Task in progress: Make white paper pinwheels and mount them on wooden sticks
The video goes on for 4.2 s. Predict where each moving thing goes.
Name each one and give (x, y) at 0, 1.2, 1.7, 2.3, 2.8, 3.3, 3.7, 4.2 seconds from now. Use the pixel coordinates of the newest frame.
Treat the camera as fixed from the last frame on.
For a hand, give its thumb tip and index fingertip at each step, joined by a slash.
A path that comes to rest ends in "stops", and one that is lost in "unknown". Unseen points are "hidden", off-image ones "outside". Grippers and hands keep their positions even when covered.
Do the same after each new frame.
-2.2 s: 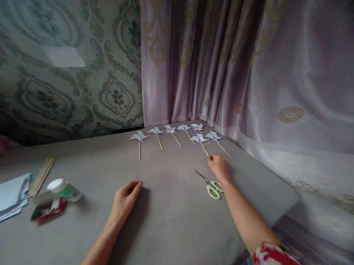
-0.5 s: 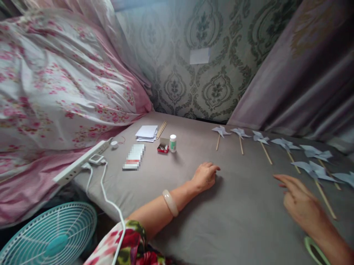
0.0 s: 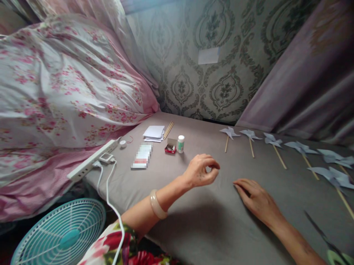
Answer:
white square paper sheet: (154, 131) (154, 131) (154, 131) (157, 130) (156, 131) (146, 110) (166, 115) (213, 145)
left hand: (215, 170)/(220, 172) (156, 135)/(157, 133) (157, 138)/(157, 133) (156, 137)/(156, 133) (157, 134)/(156, 131) (143, 115)/(143, 114) (164, 119)/(165, 117) (213, 148)/(210, 150)

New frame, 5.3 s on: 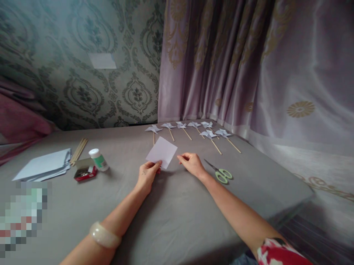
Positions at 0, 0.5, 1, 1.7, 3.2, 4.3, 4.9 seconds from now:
white square paper sheet: (162, 152) (153, 150) (151, 150) (145, 144) stops
scissors with light green handles: (218, 172) (218, 172) (204, 163) (177, 146) (166, 175) stops
left hand: (164, 161)/(160, 164) (158, 158)/(154, 163) (157, 159)/(153, 163) (150, 157)/(147, 162) stops
right hand: (178, 156)/(179, 161) (223, 174)/(223, 174) unknown

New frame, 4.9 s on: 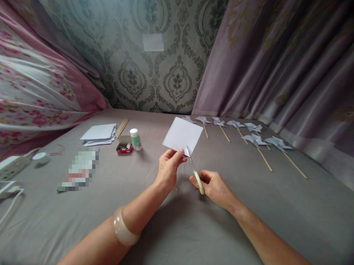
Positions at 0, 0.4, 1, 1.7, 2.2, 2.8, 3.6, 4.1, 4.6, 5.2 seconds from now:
white square paper sheet: (183, 136) (184, 137) (185, 137) (184, 137) (185, 138) (200, 131) (220, 138) (220, 138) (220, 137) (233, 124)
scissors with light green handles: (195, 170) (196, 170) (196, 170) (196, 169) (196, 169) (212, 156) (286, 139) (296, 139) (287, 143) (285, 143)
left hand: (186, 150)/(184, 153) (188, 152)/(187, 155) (189, 152)/(187, 155) (189, 152)/(186, 156) (188, 152)/(186, 156) (181, 150)/(180, 151) (215, 144)/(217, 144) (228, 130)/(225, 127) (219, 140)/(222, 133) (232, 121)/(229, 121)
right hand: (188, 178)/(197, 186) (189, 178)/(197, 185) (190, 176)/(197, 184) (190, 176)/(196, 184) (189, 177)/(196, 184) (204, 163)/(204, 171) (278, 137)/(258, 145) (290, 137)/(267, 146) (285, 137)/(261, 146) (269, 137)/(264, 143)

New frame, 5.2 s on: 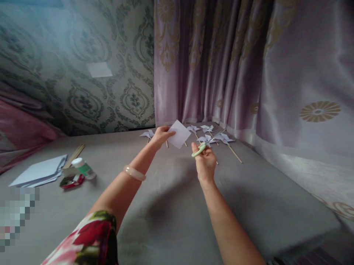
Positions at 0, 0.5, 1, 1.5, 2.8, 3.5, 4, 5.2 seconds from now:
white square paper sheet: (179, 134) (148, 162) (135, 166) (119, 161) (116, 162) stops
scissors with light green handles: (205, 145) (169, 160) (159, 161) (146, 167) (133, 193) stops
left hand: (176, 132)/(175, 132) (143, 162)/(143, 161) (130, 174)/(131, 172) (121, 173)/(121, 176) stops
right hand: (193, 143)/(195, 147) (157, 168)/(162, 167) (145, 170)/(152, 167) (136, 175)/(143, 176) (122, 203)/(136, 211) (123, 203)/(136, 211) (124, 203)/(137, 209) (126, 202)/(139, 209)

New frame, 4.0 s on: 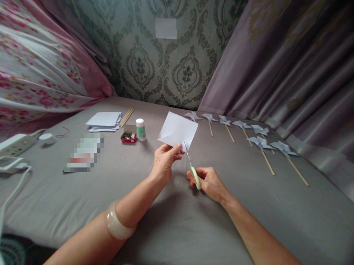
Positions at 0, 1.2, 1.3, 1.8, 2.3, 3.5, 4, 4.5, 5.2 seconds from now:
white square paper sheet: (178, 131) (178, 130) (181, 131) (182, 132) (181, 133) (180, 131) (177, 132) (196, 147) (203, 150)
scissors with light green handles: (191, 166) (191, 166) (193, 166) (194, 164) (193, 164) (191, 170) (216, 150) (230, 145) (228, 148)
left hand: (184, 144)/(179, 148) (185, 144)/(180, 148) (186, 146)/(182, 148) (188, 147)/(184, 150) (187, 147)/(184, 148) (186, 145)/(181, 147) (179, 143)/(173, 146) (189, 155)/(190, 152) (191, 147)/(190, 148)
right hand: (184, 174)/(189, 183) (185, 173)/(192, 183) (185, 172)/(192, 183) (186, 171)/(195, 181) (186, 171)/(195, 181) (184, 178)/(192, 185) (205, 156)/(208, 164) (216, 149)/(214, 153) (213, 153)/(220, 160)

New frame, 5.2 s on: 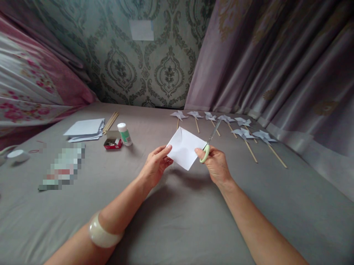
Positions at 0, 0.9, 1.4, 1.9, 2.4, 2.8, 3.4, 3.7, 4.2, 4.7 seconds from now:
white square paper sheet: (186, 148) (162, 131) (162, 131) (165, 134) (166, 134) (166, 134) (165, 132) (164, 132) (164, 133) (167, 131)
scissors with light green handles: (209, 144) (185, 163) (179, 169) (180, 167) stops
left hand: (173, 147)/(174, 147) (167, 144)/(162, 149) (168, 145)/(164, 149) (171, 148)/(168, 149) (172, 148)/(169, 149) (171, 148)/(168, 149) (170, 147)/(167, 150) (170, 146)/(167, 149) (171, 147)/(167, 145) (172, 148)/(169, 145)
right hand: (195, 149)/(203, 156) (176, 166)/(181, 179) (171, 173)/(179, 187) (171, 175)/(180, 184) (170, 175)/(182, 183) (170, 175)/(182, 183) (170, 173)/(183, 183) stops

